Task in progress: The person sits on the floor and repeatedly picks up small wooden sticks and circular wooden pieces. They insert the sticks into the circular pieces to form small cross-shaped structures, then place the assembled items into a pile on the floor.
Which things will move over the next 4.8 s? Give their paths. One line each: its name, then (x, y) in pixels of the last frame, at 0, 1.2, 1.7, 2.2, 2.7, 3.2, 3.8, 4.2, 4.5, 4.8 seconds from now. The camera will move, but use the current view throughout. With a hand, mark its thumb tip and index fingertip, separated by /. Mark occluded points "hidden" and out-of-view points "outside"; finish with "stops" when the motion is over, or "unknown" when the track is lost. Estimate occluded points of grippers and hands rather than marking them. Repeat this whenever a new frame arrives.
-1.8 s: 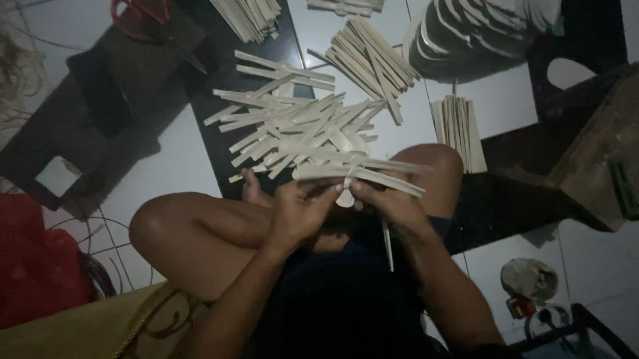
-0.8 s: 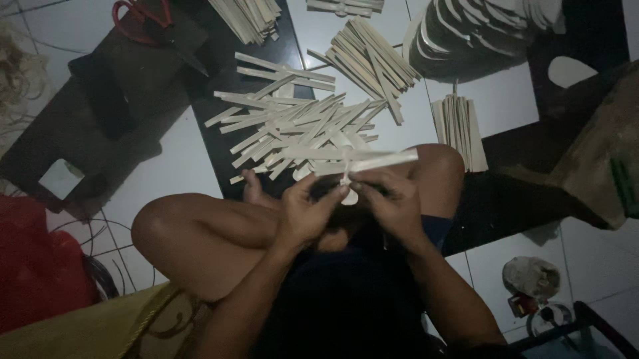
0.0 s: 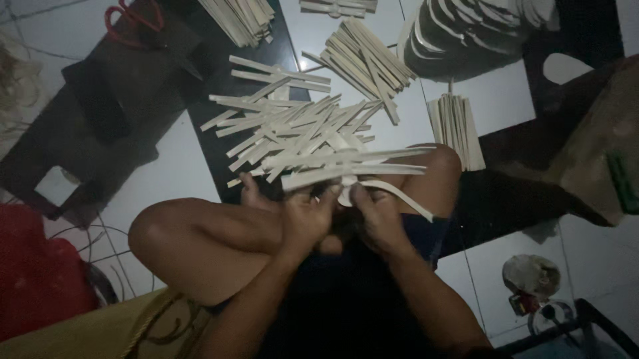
wooden piece with several cross sticks: (347, 170) (344, 178) (339, 179) (338, 174) (335, 175) (336, 169) (352, 174) (358, 174) (356, 173) (362, 173)
thin flat wooden stick: (393, 191) (364, 182) (333, 183) (339, 179) (340, 180) (340, 179) (369, 190) (367, 186) (360, 184) (366, 186)
left hand: (335, 188)/(335, 182) (332, 201)/(330, 177) (326, 193)/(327, 182) (328, 183)/(331, 180) (329, 183)/(328, 186) (324, 177)/(321, 174) (339, 185)/(345, 187) (332, 185)/(345, 188) (330, 187)/(338, 185) (335, 187)/(343, 186)
right hand: (356, 187)/(345, 178) (360, 186)/(349, 200) (349, 195)/(345, 190) (347, 188)/(348, 180) (344, 191)/(344, 181) (366, 185)/(380, 171) (348, 191)/(340, 182) (355, 186)/(351, 172) (360, 189)/(352, 178) (357, 184)/(349, 186)

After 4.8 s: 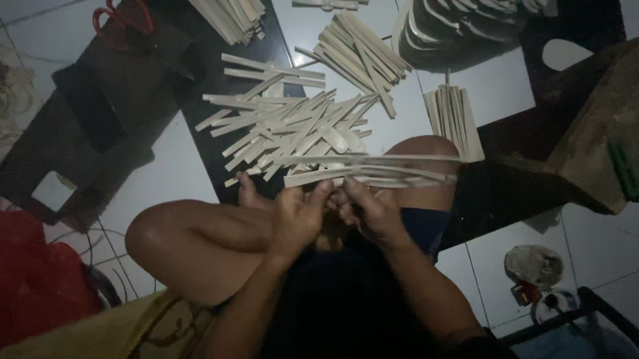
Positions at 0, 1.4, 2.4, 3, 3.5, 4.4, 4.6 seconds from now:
wooden piece with several cross sticks: (354, 170) (323, 162) (207, 129) (227, 117) (236, 118) (296, 161) (301, 164)
thin flat wooden stick: (359, 182) (324, 175) (212, 141) (236, 126) (244, 129) hidden hidden
thin flat wooden stick: hidden hidden hidden hidden (347, 109) (345, 182) (349, 182)
left hand: (328, 184)/(336, 182) (324, 178)/(320, 161) (213, 135)/(208, 125) (228, 136)/(229, 133) (245, 137)/(245, 124) (307, 186)/(312, 176) (309, 190)/(306, 171)
right hand: (350, 180)/(342, 182) (340, 166)/(335, 172) (290, 102)/(293, 96) (261, 13)/(265, 7) (366, 105)/(369, 102) (322, 190)/(318, 173) (328, 194)/(322, 179)

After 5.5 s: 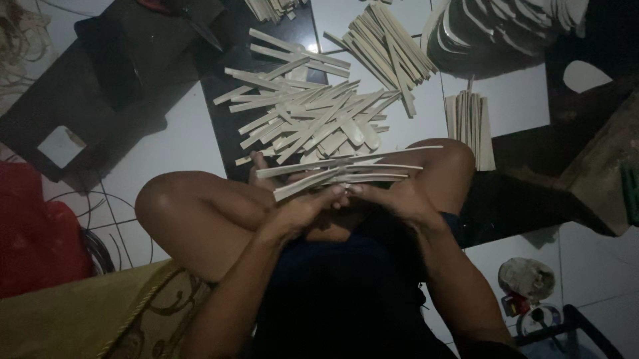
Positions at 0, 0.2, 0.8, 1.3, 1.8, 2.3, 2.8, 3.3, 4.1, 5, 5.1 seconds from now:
wooden piece with several cross sticks: (339, 170) (339, 170) (352, 170) (354, 170) (351, 171) (345, 165) (347, 165) (345, 161) (353, 164) stops
thin flat wooden stick: (357, 189) (359, 188) (371, 183) (362, 192) (373, 214) (358, 185) (368, 187) (353, 182) (366, 217) (376, 224) (377, 222)
left hand: (342, 188)/(348, 192) (342, 188)/(348, 186) (337, 198)/(345, 171) (344, 188)/(349, 181) (344, 192)/(345, 180) (336, 186)/(345, 182) (338, 191)/(347, 178) (337, 185)/(341, 180) stops

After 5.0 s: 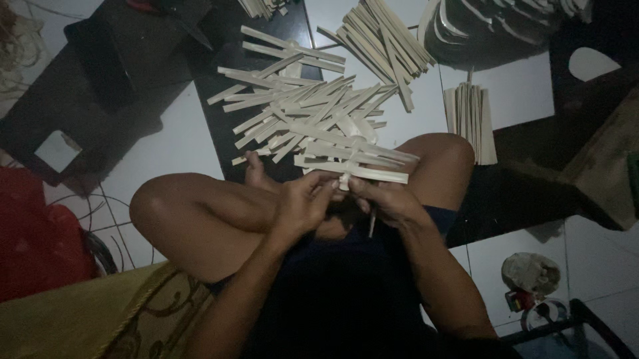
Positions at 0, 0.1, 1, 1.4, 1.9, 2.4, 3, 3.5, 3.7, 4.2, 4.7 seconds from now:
wooden piece with several cross sticks: (351, 160) (349, 162) (347, 166) (346, 166) (345, 157) (319, 137) (335, 133) (344, 135) (343, 132) (335, 139) (319, 134)
thin flat wooden stick: (372, 219) (374, 218) (352, 183) (356, 179) (355, 175) (328, 159) (338, 156) (357, 156) (359, 156) (347, 163) (336, 156)
left hand: (333, 185)/(336, 177) (339, 191)/(338, 178) (332, 184)/(339, 185) (330, 178)/(328, 165) (311, 167)/(295, 158) (288, 157)/(308, 158) (310, 147)/(326, 153) (325, 157)/(339, 168) (322, 155)/(338, 162) (329, 150)/(337, 155) (321, 146)/(327, 138)
right hand: (351, 182)/(346, 179) (347, 182)/(344, 182) (348, 177)/(346, 172) (342, 176)/(338, 164) (350, 169)/(350, 160) (373, 152)/(373, 150) (350, 153)/(345, 157) (341, 152)/(337, 158) (345, 150)/(340, 156) (343, 154)/(335, 162) (348, 151)/(339, 157)

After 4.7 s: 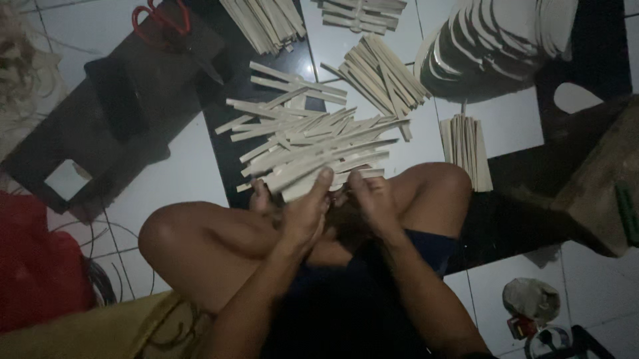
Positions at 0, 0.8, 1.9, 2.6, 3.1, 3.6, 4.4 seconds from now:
wooden piece with several cross sticks: (324, 160) (373, 13) (363, 18) stops
thin flat wooden stick: hidden hidden hidden (329, 37) (346, 112) (365, 197) (374, 196)
left hand: (326, 170)/(331, 162) (292, 173)/(301, 166) (302, 156)/(308, 156) (324, 184)/(318, 188) (336, 199)/(335, 196) (337, 181)/(340, 174) (332, 187)/(332, 181)
right hand: (351, 175)/(342, 181) (398, 53)/(389, 59) (315, 56)/(321, 43) (340, 47)/(347, 43) (365, 167)/(374, 160) (348, 172)/(346, 170) (349, 195)/(349, 178)

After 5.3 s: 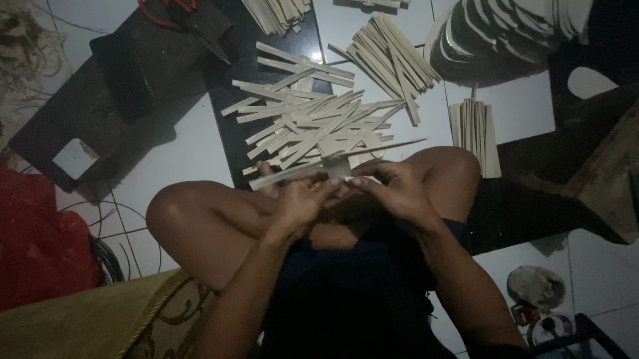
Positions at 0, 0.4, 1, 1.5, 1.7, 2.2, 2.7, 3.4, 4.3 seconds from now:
rounded wooden piece with one cross stick: (336, 164) (334, 161) (345, 168) (354, 168) (357, 170) (353, 165) (351, 160) (350, 152) (353, 162)
left hand: (335, 182)/(337, 183) (337, 181)/(339, 180) (338, 181)/(343, 172) (338, 184)/(345, 170) (339, 184)/(345, 172) (339, 184)/(343, 174) (338, 180)/(340, 166) (337, 180)/(337, 162) (344, 193)/(343, 183)

